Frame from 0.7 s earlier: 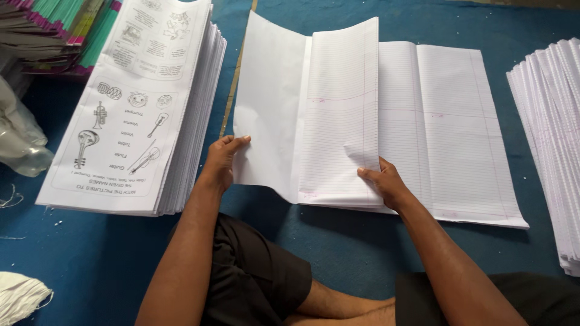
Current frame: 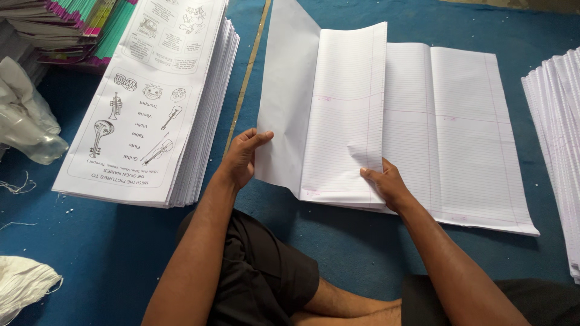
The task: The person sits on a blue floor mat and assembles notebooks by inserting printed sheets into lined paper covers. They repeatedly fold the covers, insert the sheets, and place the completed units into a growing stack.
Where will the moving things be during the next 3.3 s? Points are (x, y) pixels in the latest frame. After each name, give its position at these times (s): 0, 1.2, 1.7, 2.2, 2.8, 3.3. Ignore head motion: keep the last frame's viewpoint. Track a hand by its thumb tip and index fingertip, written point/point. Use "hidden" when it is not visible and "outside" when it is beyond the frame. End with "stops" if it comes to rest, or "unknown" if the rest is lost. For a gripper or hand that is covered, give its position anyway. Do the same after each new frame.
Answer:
folded lined-paper booklet with printed outer sheet: (335, 110) (348, 114) (346, 113) (347, 115) (349, 114) (341, 110)
left hand: (272, 132)/(272, 134) (354, 158)/(343, 164) (357, 162)/(354, 178) (303, 146)/(303, 151) (313, 145)/(320, 151) (312, 146)/(312, 142)
right hand: (362, 170)/(361, 165) (361, 169)/(362, 163) (376, 153)/(366, 159) (363, 167)/(362, 167) (366, 165)/(365, 162) (361, 162)/(359, 171)

